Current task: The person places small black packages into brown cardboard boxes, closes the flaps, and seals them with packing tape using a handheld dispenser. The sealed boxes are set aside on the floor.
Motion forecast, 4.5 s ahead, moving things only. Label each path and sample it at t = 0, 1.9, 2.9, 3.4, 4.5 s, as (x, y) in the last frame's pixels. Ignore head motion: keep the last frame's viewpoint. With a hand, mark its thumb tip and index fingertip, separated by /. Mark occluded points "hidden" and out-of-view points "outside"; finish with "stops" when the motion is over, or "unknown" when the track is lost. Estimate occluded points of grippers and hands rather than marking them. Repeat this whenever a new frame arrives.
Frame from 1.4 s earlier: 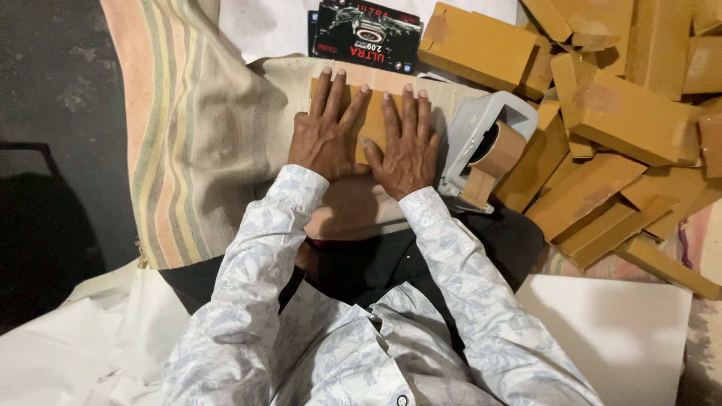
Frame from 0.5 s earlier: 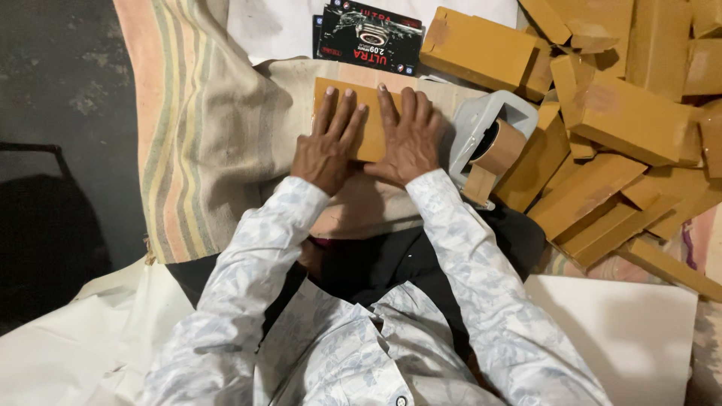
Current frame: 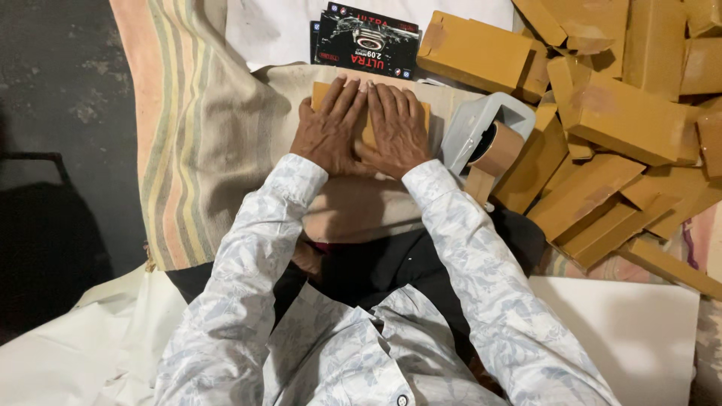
brown cardboard box: (370, 124) (371, 42) hidden hidden hidden
brown cardboard box: (600, 214) (600, 214) (600, 214) (600, 214) (363, 156)
left hand: (379, 181)/(361, 85) (283, 166)/(294, 161) (315, 169)/(309, 168) (314, 167)/(308, 166) (267, 166)/(273, 137)
right hand: (356, 147)/(372, 83) (414, 99)/(411, 87) (362, 261)/(356, 246) (428, 234)/(434, 232) (369, 208)/(376, 193)

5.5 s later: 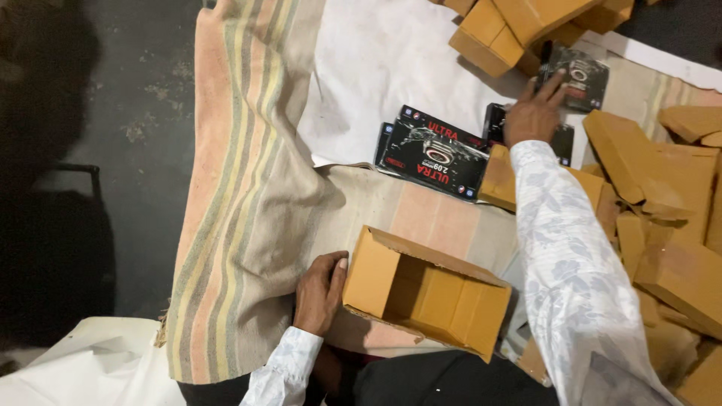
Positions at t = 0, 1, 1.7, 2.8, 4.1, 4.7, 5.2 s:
brown cardboard box: (426, 293) (426, 293) (446, 280) (454, 262) (454, 260) (468, 283) (473, 268)
black Ultra watch package: (573, 79) (581, 363) (614, 397) (451, 260) (441, 258) (454, 279) (457, 262)
left hand: (342, 259)/(342, 252) (478, 338)/(535, 339) (426, 272)/(413, 235) (394, 259)/(397, 220) (408, 251)/(390, 216) (415, 244)/(405, 222) (410, 233)/(414, 205)
right hand: (509, 99)/(532, 82) (678, 379)/(707, 329) outside/(694, 396) (478, 246)/(496, 247) (446, 280)/(461, 279) (448, 323)/(465, 294) (444, 316)/(453, 283)

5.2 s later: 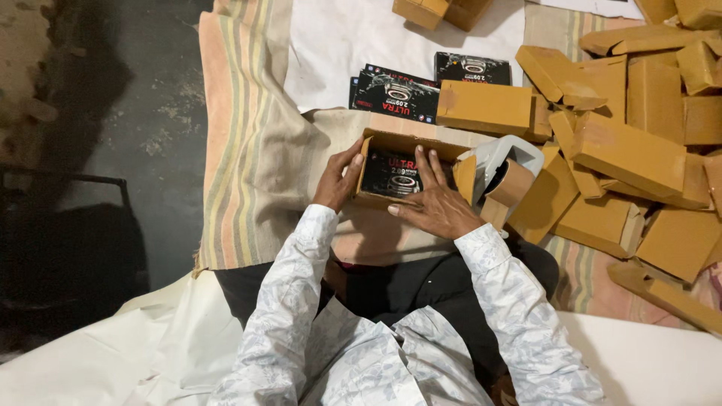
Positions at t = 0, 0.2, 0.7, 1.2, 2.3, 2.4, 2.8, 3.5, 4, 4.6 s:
brown cardboard box: (411, 174) (411, 173) (407, 183) (402, 183) (387, 187) (394, 189) (397, 191) stops
strip of brown packing tape: hidden hidden hidden hidden hidden hidden hidden (493, 230) (480, 237) (458, 251)
left hand: (360, 158)/(361, 139) (362, 163)/(366, 139) (373, 185)/(366, 147) (361, 193)/(368, 157) (416, 219)/(416, 168) (433, 232)/(444, 176) (448, 246)/(508, 195) (457, 237)/(501, 171) (464, 229)/(492, 156) (457, 221)/(437, 148)
right hand: (394, 214)/(405, 200) (390, 216)/(411, 178) (391, 217)/(396, 203) (427, 211)/(453, 184) (443, 214)/(445, 206) (500, 213)/(505, 212) (488, 217)/(480, 218) (496, 241)/(483, 243) (481, 238)/(471, 245) (465, 250)/(455, 256)

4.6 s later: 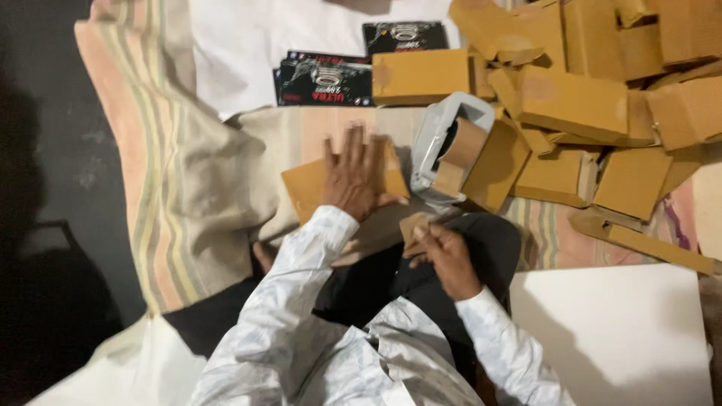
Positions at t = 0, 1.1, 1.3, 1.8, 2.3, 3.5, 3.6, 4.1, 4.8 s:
brown cardboard box: (344, 183) (330, 189) (334, 188) (337, 188) (332, 190) (332, 168) (332, 169) (337, 176) (319, 159)
strip of brown packing tape: (414, 233) (354, 182) (350, 180) hidden hidden hidden hidden hidden hidden
left hand: (408, 203)/(374, 130) (359, 207)/(310, 160) (363, 216)/(299, 162) (330, 209)/(303, 164) (350, 228)/(307, 159) (335, 209)/(304, 135) (333, 210)/(306, 134) (334, 210)/(312, 150) (271, 157)/(256, 145)
right hand: (421, 231)/(412, 239) (339, 183)/(385, 161) (354, 170)/(387, 145) (313, 222)/(327, 163) (317, 167)/(320, 140) (310, 149)/(320, 113) (315, 148)/(330, 110) (365, 192)/(340, 154) (281, 160)/(282, 126)

